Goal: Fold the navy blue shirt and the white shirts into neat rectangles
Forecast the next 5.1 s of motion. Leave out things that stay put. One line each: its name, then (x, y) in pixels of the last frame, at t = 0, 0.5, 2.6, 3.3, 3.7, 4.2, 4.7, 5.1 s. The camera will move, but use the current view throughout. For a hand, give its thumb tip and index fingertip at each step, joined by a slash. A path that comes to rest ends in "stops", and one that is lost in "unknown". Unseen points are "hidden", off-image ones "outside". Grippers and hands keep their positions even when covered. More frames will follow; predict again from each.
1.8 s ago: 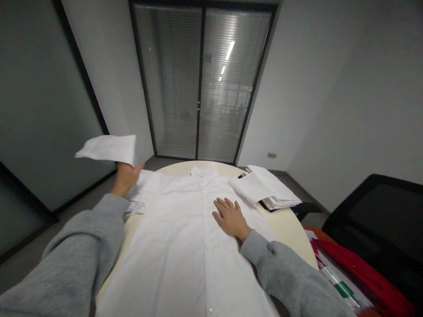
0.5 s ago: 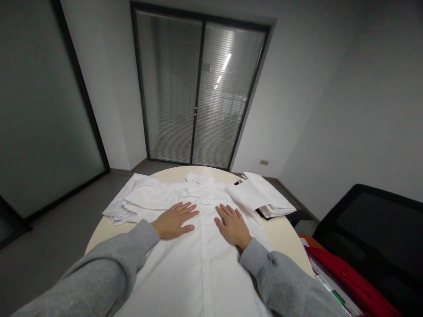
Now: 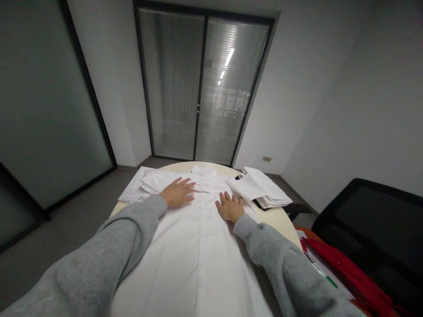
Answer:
white long-sleeved button-up shirt: (197, 231) (197, 231) (199, 218) (197, 217) (196, 220) (197, 222) stops
left hand: (194, 201)/(198, 193) (196, 198)/(198, 188) (174, 172)/(168, 173) (168, 199)/(174, 186) (157, 195)/(157, 192) (154, 199)/(158, 195) (179, 183)/(179, 177) (181, 183)/(182, 174)
right hand: (216, 201)/(220, 192) (207, 207)/(208, 197) (244, 209)/(237, 199) (212, 217)/(211, 204) (207, 220)/(206, 206) (208, 218)/(208, 208) (214, 219)/(209, 210) (216, 219)/(214, 206)

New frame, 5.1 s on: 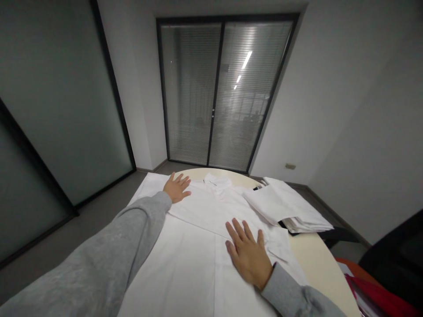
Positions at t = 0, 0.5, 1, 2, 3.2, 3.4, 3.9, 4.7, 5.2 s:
white long-sleeved button-up shirt: (210, 241) (211, 241) (216, 247) (221, 255) (220, 257) (219, 252) stops
left hand: (191, 193)/(192, 183) (195, 206)/(193, 196) (198, 213)/(197, 200) (258, 262)/(259, 256) (257, 256)/(254, 234) (230, 224)/(228, 210) (194, 202)/(189, 193) (192, 197)/(183, 190) (192, 198)/(183, 190)
right hand: (230, 242)/(227, 225) (248, 237)/(246, 221) (256, 238)/(249, 221) (270, 241)/(261, 232) (260, 259)/(254, 236) (267, 258)/(257, 241) (266, 257)/(259, 235) (299, 221)/(305, 203) (319, 214)/(319, 205)

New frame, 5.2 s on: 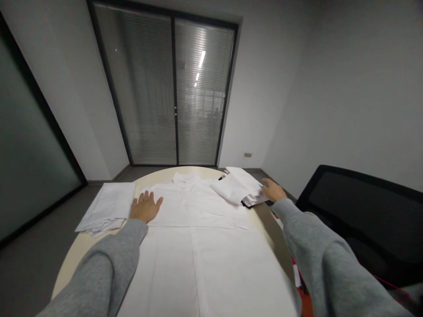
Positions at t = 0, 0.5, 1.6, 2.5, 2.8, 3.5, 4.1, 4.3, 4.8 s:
white long-sleeved button-up shirt: (194, 240) (195, 239) (189, 238) (189, 239) (191, 241) (194, 240) (196, 230) (197, 229) (202, 231)
left hand: (161, 199)/(151, 193) (161, 199)/(152, 193) (168, 188)/(171, 189) (167, 201)/(164, 177) (142, 185)/(160, 188) (160, 215)/(165, 202) (222, 179)/(219, 176) (223, 175)/(222, 171) (204, 190)/(204, 185)
right hand: (264, 187)/(264, 180) (256, 180)/(259, 179) (192, 243)/(181, 242) (188, 233)/(181, 225) (190, 234)/(180, 229) (235, 208)/(233, 208) (242, 202)/(241, 203) (245, 201)/(244, 202) (248, 202)/(246, 201)

